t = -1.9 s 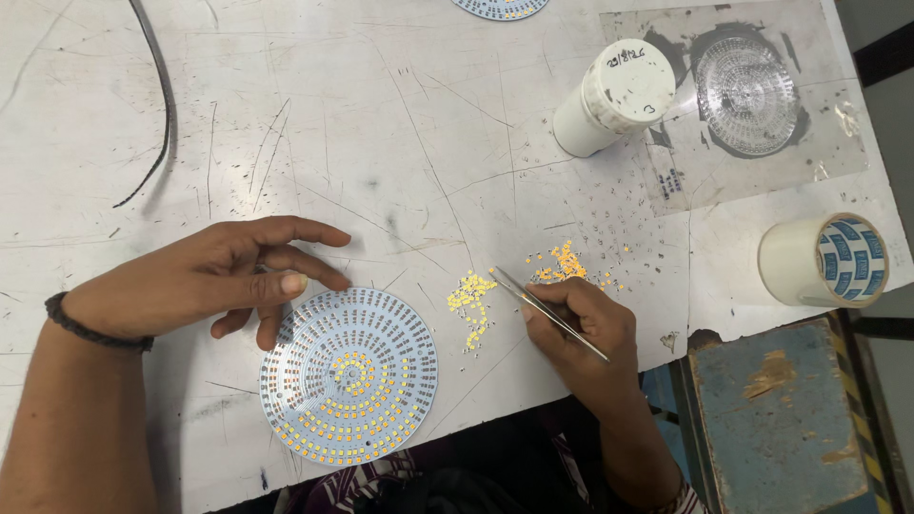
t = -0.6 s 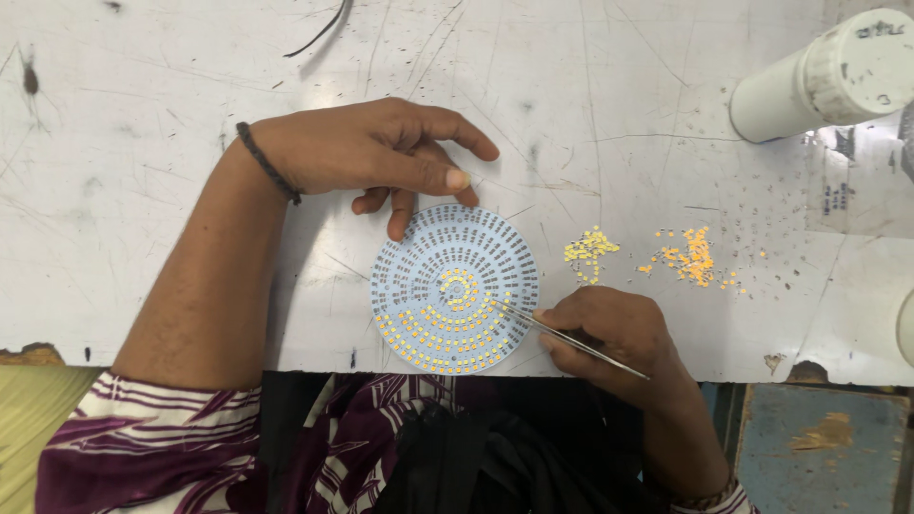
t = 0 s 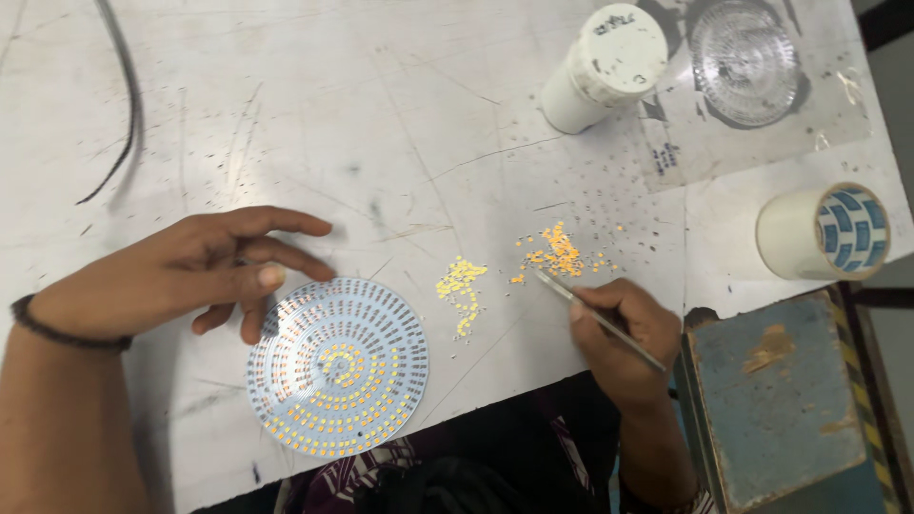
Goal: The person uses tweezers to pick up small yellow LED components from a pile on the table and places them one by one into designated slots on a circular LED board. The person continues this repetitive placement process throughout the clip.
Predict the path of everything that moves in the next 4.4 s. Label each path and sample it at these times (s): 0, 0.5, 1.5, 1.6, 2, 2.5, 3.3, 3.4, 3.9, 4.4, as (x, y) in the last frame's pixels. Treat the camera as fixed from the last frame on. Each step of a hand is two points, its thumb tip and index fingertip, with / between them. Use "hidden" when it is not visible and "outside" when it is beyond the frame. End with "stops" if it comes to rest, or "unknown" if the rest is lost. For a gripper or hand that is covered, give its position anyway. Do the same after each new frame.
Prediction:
metal tweezers: (601, 321) (581, 325) (508, 403) (482, 431) (463, 432) (580, 327) (562, 342) (560, 342) (557, 340) (478, 398)
left hand: (281, 271)/(332, 224) (293, 263)/(331, 225) (284, 275)/(327, 230) (285, 277)/(326, 233) (285, 279)/(322, 235) (287, 268)/(333, 223) (291, 255)/(330, 220) (291, 257)/(332, 220) (295, 260)/(337, 217) (286, 268)/(324, 227)
right hand: (577, 304)/(580, 294) (561, 318)/(565, 302) (484, 406)/(484, 387) (456, 425)/(457, 408) (440, 420)/(443, 405) (555, 311)/(561, 303) (540, 338)/(544, 318) (539, 336)/(543, 317) (533, 340)/(536, 320) (453, 399)/(452, 378)

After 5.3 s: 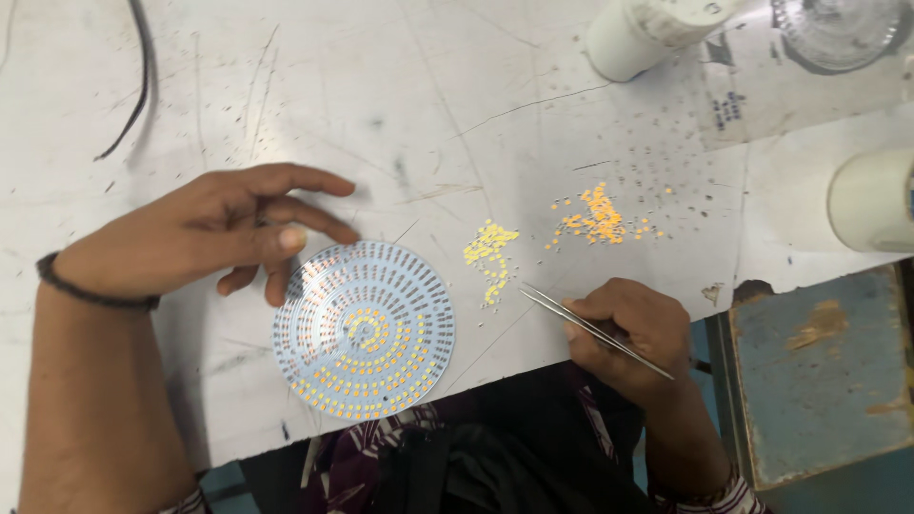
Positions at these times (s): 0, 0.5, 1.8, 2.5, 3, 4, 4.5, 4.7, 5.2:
metal tweezers: (597, 333) (620, 297) (501, 363) (541, 334) (637, 288) (572, 359) (502, 412) (500, 411) (525, 397)
left hand: (297, 237)/(346, 190) (306, 237)/(346, 193) (321, 280)/(356, 223) (312, 284)/(357, 221) (331, 272)/(359, 217) (313, 281)/(359, 222) (318, 277)/(358, 220) (321, 277)/(357, 219) (313, 273)/(350, 214)
right hand: (570, 325)/(578, 308) (594, 293)/(602, 273) (478, 375)/(472, 355) (510, 339)/(506, 319) (607, 277)/(613, 261) (548, 349)/(556, 337) (474, 399)/(477, 385) (472, 397)/(476, 383) (501, 387)/(503, 372)

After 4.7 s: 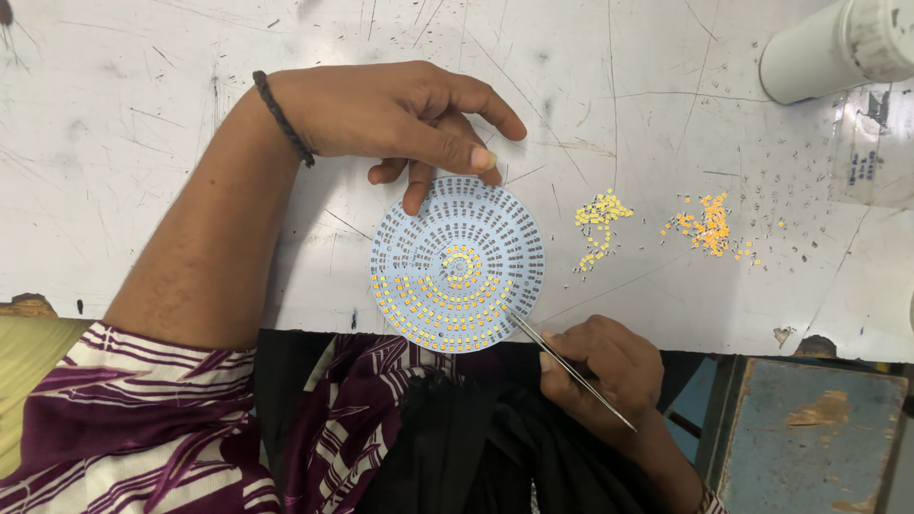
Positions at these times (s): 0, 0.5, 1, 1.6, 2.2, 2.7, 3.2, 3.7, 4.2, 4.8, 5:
metal tweezers: (571, 370) (600, 365) (654, 379) (654, 416) (747, 360) (742, 313) (743, 317) (780, 331) (670, 417) (678, 384) (688, 385)
round light-blue LED board: (457, 264) (457, 264) (457, 264) (476, 318) (488, 298) stops
left hand: (482, 170)/(511, 135) (476, 162)/(506, 127) (438, 137)/(467, 98) unknown
right hand: (544, 349)/(556, 335) (578, 349)/(585, 335) (647, 367)/(632, 367) (663, 403)/(646, 424) (749, 353)/(730, 359) (750, 324)/(721, 296) (750, 325)/(726, 298) (784, 337)/(765, 316) (651, 410)/(650, 393) (652, 374)/(661, 353) (660, 370)/(672, 352)

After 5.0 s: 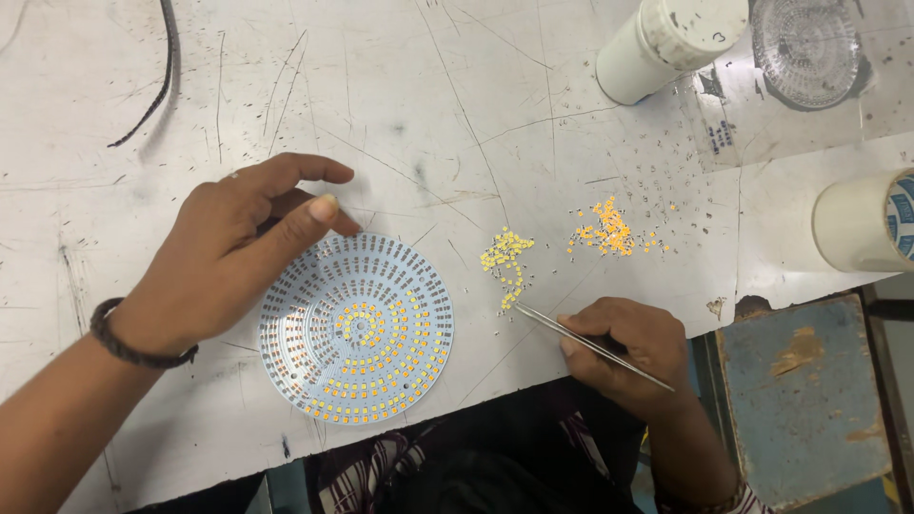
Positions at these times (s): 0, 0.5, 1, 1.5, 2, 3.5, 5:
metal tweezers: (593, 347) (595, 345) (568, 340) (543, 328) (554, 329) (533, 326) (637, 311)
left hand: (330, 210)/(340, 180) (333, 212)/(344, 183) (342, 216)/(350, 194) (349, 229)/(359, 195) (348, 225)/(357, 196) (351, 222)/(363, 195) (357, 227)/(371, 190)
right hand: (566, 343)/(568, 322) (568, 338)/(574, 319) (547, 350)/(544, 334) (520, 342)/(520, 322) (535, 338)/(529, 318) (512, 343)/(503, 322) (607, 307)/(605, 295)

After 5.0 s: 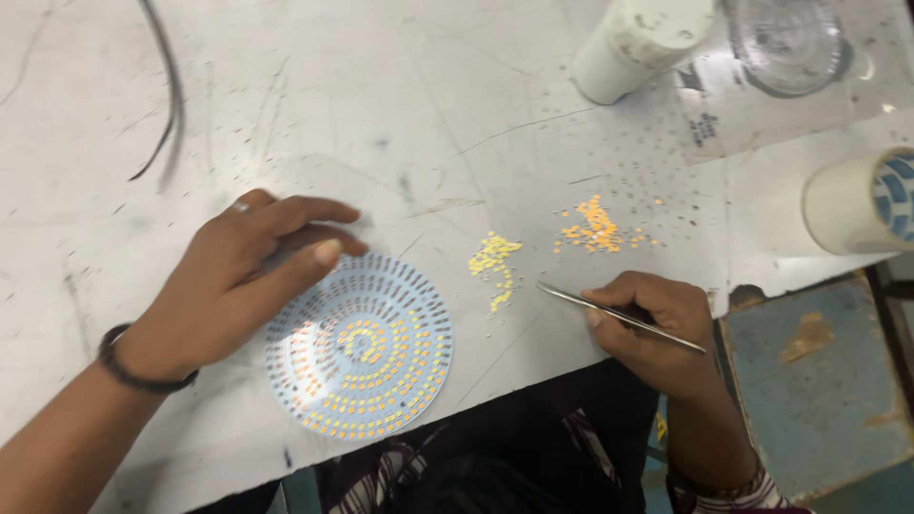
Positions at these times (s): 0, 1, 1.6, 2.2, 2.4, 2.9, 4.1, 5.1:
metal tweezers: (621, 317) (620, 298) (615, 302) (534, 413) (547, 382) (538, 385) (631, 296) (540, 382)
left hand: (337, 256)/(351, 218) (331, 253)/(343, 217) (331, 256)/(345, 218) (339, 257)/(345, 224) (339, 263)/(343, 230) (345, 263)/(349, 227) (151, 259)/(221, 257) (229, 284)/(271, 243)
right hand: (591, 315)/(589, 303) (593, 297)/(594, 278) (590, 302)/(594, 281) (507, 403)/(513, 386) (517, 385)/(516, 364) (511, 385)/(508, 367) (606, 288)/(610, 269) (511, 379)/(514, 362)

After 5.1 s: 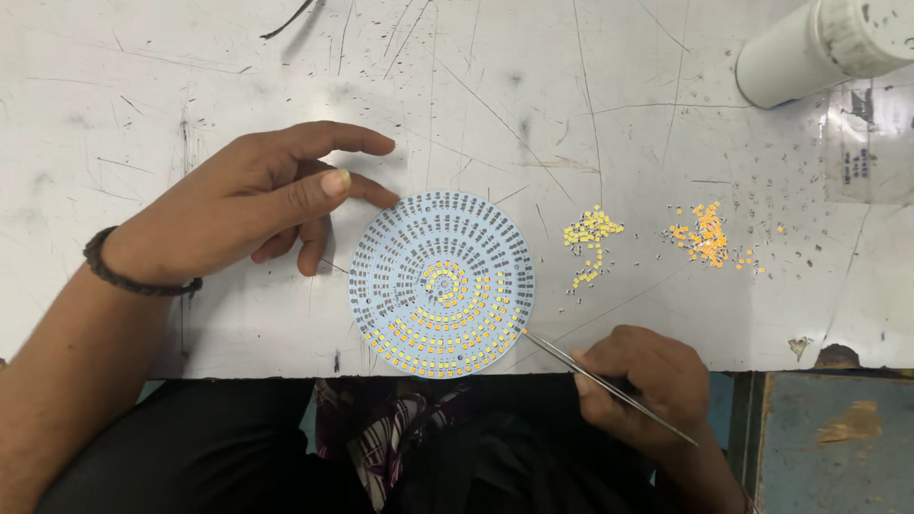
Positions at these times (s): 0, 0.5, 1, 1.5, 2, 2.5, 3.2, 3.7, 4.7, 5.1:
metal tweezers: (610, 387) (602, 383) (820, 338) (723, 365) (721, 360) (617, 383) (685, 335) (712, 329) (623, 362) (618, 361)
left hand: (343, 179)/(385, 148) (337, 179)/(382, 146) (298, 177)/(338, 140) (302, 179)/(334, 145) (298, 181)/(333, 149) (214, 126)/(333, 122) (226, 133)/(328, 121) (224, 147)/(320, 138) (250, 154)/(342, 132) (255, 164)/(336, 134)
right hand: (577, 372)/(588, 357) (571, 371)/(577, 351) (802, 304)/(824, 291) (693, 351)/(709, 332) (689, 337)/(706, 320) (591, 377)/(597, 358) (643, 324)/(649, 300) (685, 305)/(702, 287) (599, 369)/(597, 344) (588, 363)/(586, 340)

